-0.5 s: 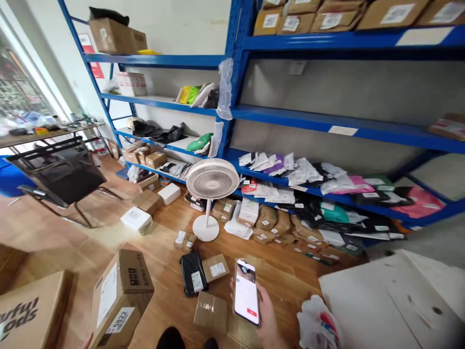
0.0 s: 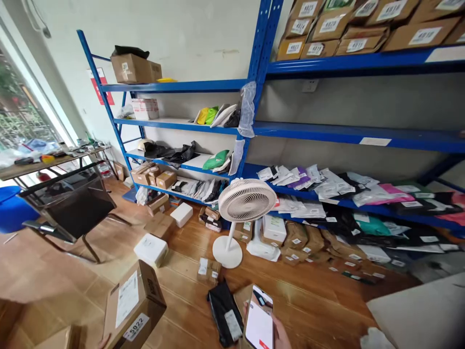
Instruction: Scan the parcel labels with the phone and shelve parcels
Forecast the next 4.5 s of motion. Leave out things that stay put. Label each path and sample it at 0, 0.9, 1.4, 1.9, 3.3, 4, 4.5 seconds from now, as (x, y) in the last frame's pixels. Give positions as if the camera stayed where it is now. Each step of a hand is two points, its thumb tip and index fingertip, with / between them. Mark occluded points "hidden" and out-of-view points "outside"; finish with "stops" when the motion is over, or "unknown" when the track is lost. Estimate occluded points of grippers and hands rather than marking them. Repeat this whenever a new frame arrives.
smartphone: (259, 319) (185, 203) (165, 175) (164, 170) (171, 166) (188, 175) (197, 189)
brown cardboard parcel labeled 5022: hidden (169, 195) (170, 175) (173, 172) (173, 172) (178, 170) (192, 167)
right hand: (265, 312)/(255, 308) (189, 197)/(186, 199) (170, 170)/(170, 172) (169, 166)/(169, 168) (170, 164)/(176, 165) (189, 173)/(193, 176) (204, 188)/(202, 185)

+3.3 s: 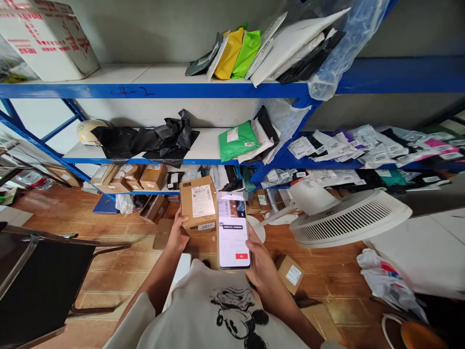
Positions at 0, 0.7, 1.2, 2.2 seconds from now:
smartphone: (233, 231) (267, 228) (310, 263) (363, 294)
brown cardboard parcel labeled 5022: (198, 205) (210, 199) (241, 188) (261, 219)
left hand: (188, 216)/(189, 206) (195, 214)/(193, 199) (223, 201)/(223, 189) (247, 229)/(250, 221)
right hand: (243, 241)/(233, 214) (284, 234)/(269, 220) (337, 267)/(308, 245) (394, 292)/(351, 271)

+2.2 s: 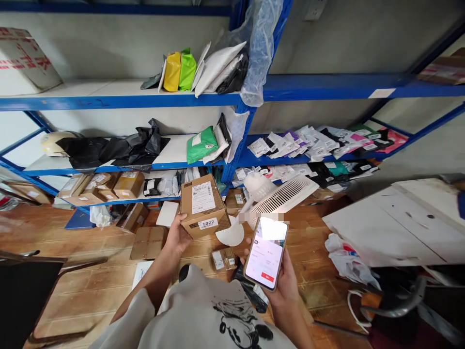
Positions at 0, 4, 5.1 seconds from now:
smartphone: (266, 251) (234, 244) (237, 243)
brown cardboard parcel labeled 5022: (203, 206) (195, 217) (197, 215)
left hand: (188, 214)/(196, 208) (180, 231)/(179, 217) (183, 229)/(181, 215)
right hand: (282, 244)/(261, 236) (236, 264)/(242, 230) (235, 259)/(246, 228)

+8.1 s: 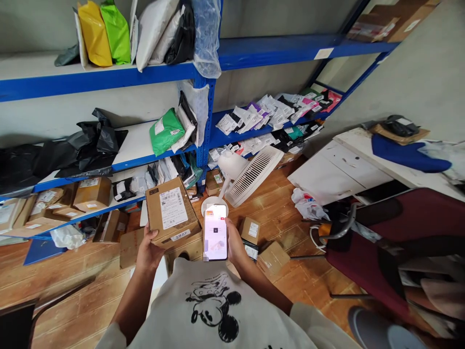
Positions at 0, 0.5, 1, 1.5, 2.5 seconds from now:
smartphone: (215, 232) (215, 232) (213, 231) (195, 225) (158, 214)
brown cardboard parcel labeled 5022: (171, 212) (169, 215) (168, 216) (152, 214) (104, 232)
left hand: (158, 230)/(154, 218) (156, 232)/(154, 218) (154, 231)/(156, 219) (136, 229)/(141, 217) (89, 265)/(78, 251)
right hand: (223, 217)/(218, 220) (223, 217)/(219, 219) (218, 217)/(215, 217) (199, 212)/(199, 211) (157, 203)/(154, 205)

